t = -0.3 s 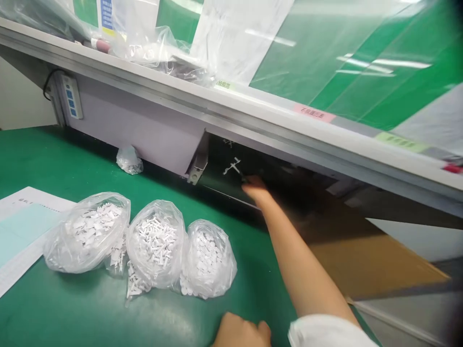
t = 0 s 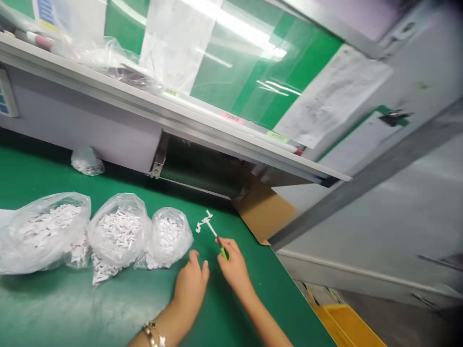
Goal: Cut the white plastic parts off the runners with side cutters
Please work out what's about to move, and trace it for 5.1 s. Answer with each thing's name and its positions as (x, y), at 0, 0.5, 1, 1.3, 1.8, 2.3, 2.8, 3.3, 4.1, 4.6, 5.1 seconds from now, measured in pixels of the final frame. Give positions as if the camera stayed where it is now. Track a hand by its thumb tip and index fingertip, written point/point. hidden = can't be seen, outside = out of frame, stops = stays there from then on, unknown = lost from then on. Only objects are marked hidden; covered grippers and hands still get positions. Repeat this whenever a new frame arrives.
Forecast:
green-handled side cutters: (222, 250) (229, 283) (217, 301) (217, 302) (224, 304) (224, 308) (227, 298) (238, 307) (225, 261) (246, 282) (228, 294)
white branched plastic runner: (206, 223) (214, 270) (241, 270) (242, 276) (235, 277) (230, 280) (228, 257) (228, 257) (221, 244) (226, 269) (214, 264)
small white plastic parts: hidden hidden hidden hidden hidden hidden (213, 284) (220, 300) (216, 293) hidden hidden
left hand: (201, 262)/(198, 257) (189, 264)/(187, 270) (210, 265)/(200, 281) (217, 271)/(206, 289) (213, 273)/(204, 291) (213, 275)/(206, 294) (216, 271)/(205, 287) (221, 284)/(213, 305) (218, 278)/(214, 301) (211, 276)/(213, 290) (208, 267)/(203, 285)
right hand: (224, 254)/(215, 240) (231, 286)/(223, 272) (215, 312)/(219, 306) (216, 306)/(219, 300) (222, 305)/(222, 298) (225, 308)/(223, 302) (226, 305)/(225, 306) (226, 300)/(226, 305) (227, 264)/(220, 245) (231, 277)/(225, 272) (223, 295)/(228, 298)

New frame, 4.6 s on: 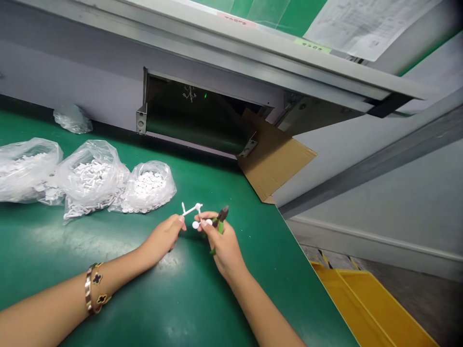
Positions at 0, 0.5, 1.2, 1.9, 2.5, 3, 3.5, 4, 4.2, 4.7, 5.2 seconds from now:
green-handled side cutters: (219, 223) (199, 233) (197, 242) (198, 244) (200, 237) (214, 235) (192, 234) (212, 242) (214, 244) (225, 226) (197, 240)
white branched plastic runner: (195, 209) (179, 203) (188, 207) (193, 215) (193, 222) (186, 221) (186, 230) (200, 244) (202, 245) (191, 245) (188, 247)
small white plastic parts: hidden hidden hidden hidden (180, 224) (164, 216) (174, 225) (185, 234) (187, 236) hidden hidden
left hand: (182, 217)/(184, 229) (174, 207)/(171, 223) (181, 212)/(178, 230) (187, 216)/(179, 231) (184, 212)/(175, 231) (169, 206)/(173, 207) (182, 225)/(183, 230) (189, 222)/(183, 239) (190, 225)/(184, 242) (185, 217)/(177, 235) (186, 216)/(176, 235)
right hand: (202, 218)/(199, 215) (193, 234)/(198, 237) (191, 242)/(198, 241) (199, 243)/(200, 243) (202, 246)/(203, 245) (208, 234)/(198, 222) (194, 237)/(184, 224) (197, 252)/(195, 252) (197, 254)/(196, 255) (213, 223)/(209, 227) (195, 246)/(197, 242)

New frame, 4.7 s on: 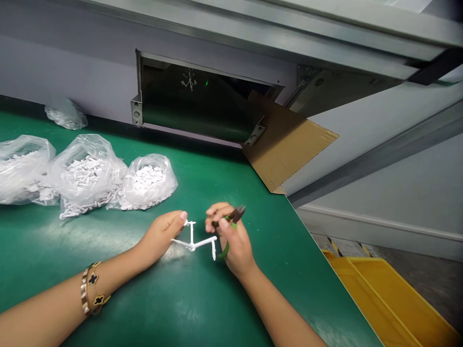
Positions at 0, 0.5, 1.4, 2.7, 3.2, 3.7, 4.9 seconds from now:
green-handled side cutters: (230, 222) (200, 237) (200, 238) (208, 229) (203, 228) (195, 237) (189, 240)
white branched plastic runner: (193, 244) (191, 247) (184, 247) (159, 217) (159, 217) (159, 217) (169, 209)
small white plastic parts: hidden hidden hidden (192, 234) (148, 200) (101, 163) hidden
left hand: (186, 214)/(178, 233) (187, 213)/(177, 233) (190, 212)/(180, 231) (194, 221)/(184, 240) (104, 160)/(95, 183) (100, 160)/(111, 155) (160, 218)/(162, 211)
right hand: (217, 220)/(213, 223) (199, 243)/(200, 239) (203, 243)/(202, 240) (192, 229)/(195, 237) (192, 230)/(194, 236) (188, 242)/(189, 247) (189, 246)/(185, 249)

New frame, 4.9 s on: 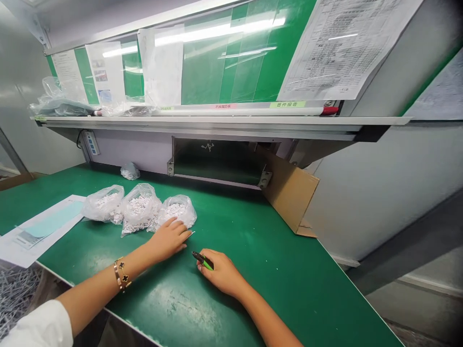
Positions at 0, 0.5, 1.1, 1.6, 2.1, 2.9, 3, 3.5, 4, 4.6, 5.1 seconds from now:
green-handled side cutters: (204, 261) (203, 266) (218, 248) (223, 252) (222, 255) (220, 256) (220, 257) (220, 256) (218, 256) (218, 256) (214, 254)
right hand: (203, 266)/(200, 268) (203, 269)/(202, 272) (208, 249)/(205, 250) (215, 248)/(213, 251) (216, 252)/(215, 256) (217, 255)/(218, 259) (217, 255)/(218, 259) (217, 255)/(218, 259) (216, 254)/(217, 259) stops

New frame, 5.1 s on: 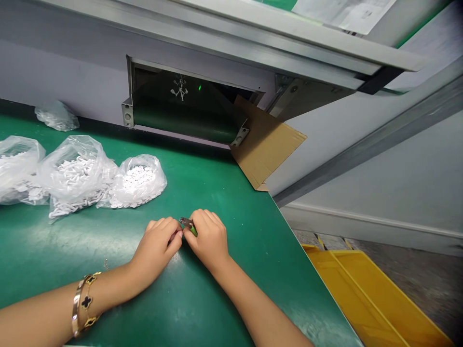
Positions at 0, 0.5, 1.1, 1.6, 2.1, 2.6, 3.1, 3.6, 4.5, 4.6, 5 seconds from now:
green-handled side cutters: (190, 226) (186, 227) (195, 220) (196, 220) (197, 219) (195, 219) (195, 218) (193, 215) (193, 213) (193, 213) (187, 216)
left hand: (179, 232)/(176, 242) (176, 233)/(173, 241) (187, 241)/(190, 241) (187, 239)/(188, 238) (188, 236)/(191, 241) (187, 236)/(191, 242) (187, 237)/(191, 241) (187, 232)/(185, 236) (185, 231)/(182, 234) (186, 231)/(182, 236) (183, 233)/(182, 239)
right hand: (191, 222)/(192, 230) (189, 227)/(190, 233) (190, 225)/(194, 230) (193, 225)/(196, 229) (195, 224)/(200, 228) (196, 223)/(198, 227) (198, 222)/(197, 226) (197, 218)/(196, 221) (196, 217)/(197, 218) (196, 217)/(196, 218) (189, 220)/(193, 221)

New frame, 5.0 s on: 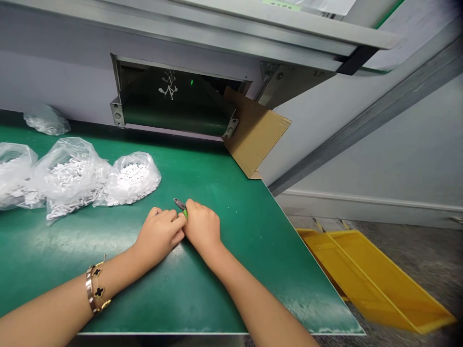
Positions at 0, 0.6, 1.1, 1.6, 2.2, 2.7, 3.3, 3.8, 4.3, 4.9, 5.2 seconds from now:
green-handled side cutters: (182, 208) (195, 207) (198, 214) (197, 215) (190, 218) (192, 215) (193, 213) (190, 215) (191, 214) (193, 218) (200, 219)
left hand: (179, 224)/(178, 230) (182, 227)/(180, 232) (184, 233)/(188, 234) (183, 232)/(187, 235) (179, 230)/(181, 233) (180, 232)/(183, 234) (180, 229)/(181, 231) (180, 229)/(180, 233) (178, 229)/(179, 234) (178, 232)/(180, 236) (179, 232)/(181, 231)
right hand: (184, 212)/(188, 212) (191, 211)/(186, 209) (191, 217)/(189, 221) (189, 219)/(190, 224) (187, 220)/(189, 226) (187, 218)/(187, 225) (181, 222)/(186, 225) (179, 223)/(184, 228) (179, 223)/(183, 226) (182, 220)/(183, 225) (184, 217)/(184, 221)

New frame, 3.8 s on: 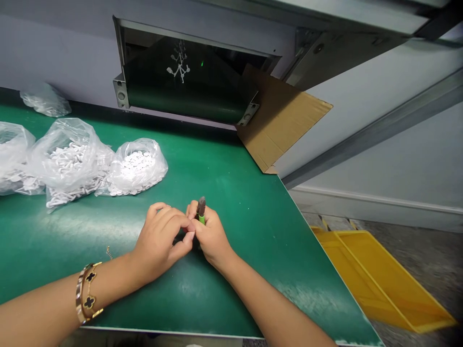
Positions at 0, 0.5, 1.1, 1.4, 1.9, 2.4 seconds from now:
green-handled side cutters: (201, 211) (201, 210) (204, 215) (214, 218) (214, 222) (213, 225)
right hand: (188, 220)/(194, 225) (188, 219)/(193, 223) (191, 216)/(193, 222) (195, 214)/(195, 218) (195, 218)/(200, 224) (197, 221)/(202, 228)

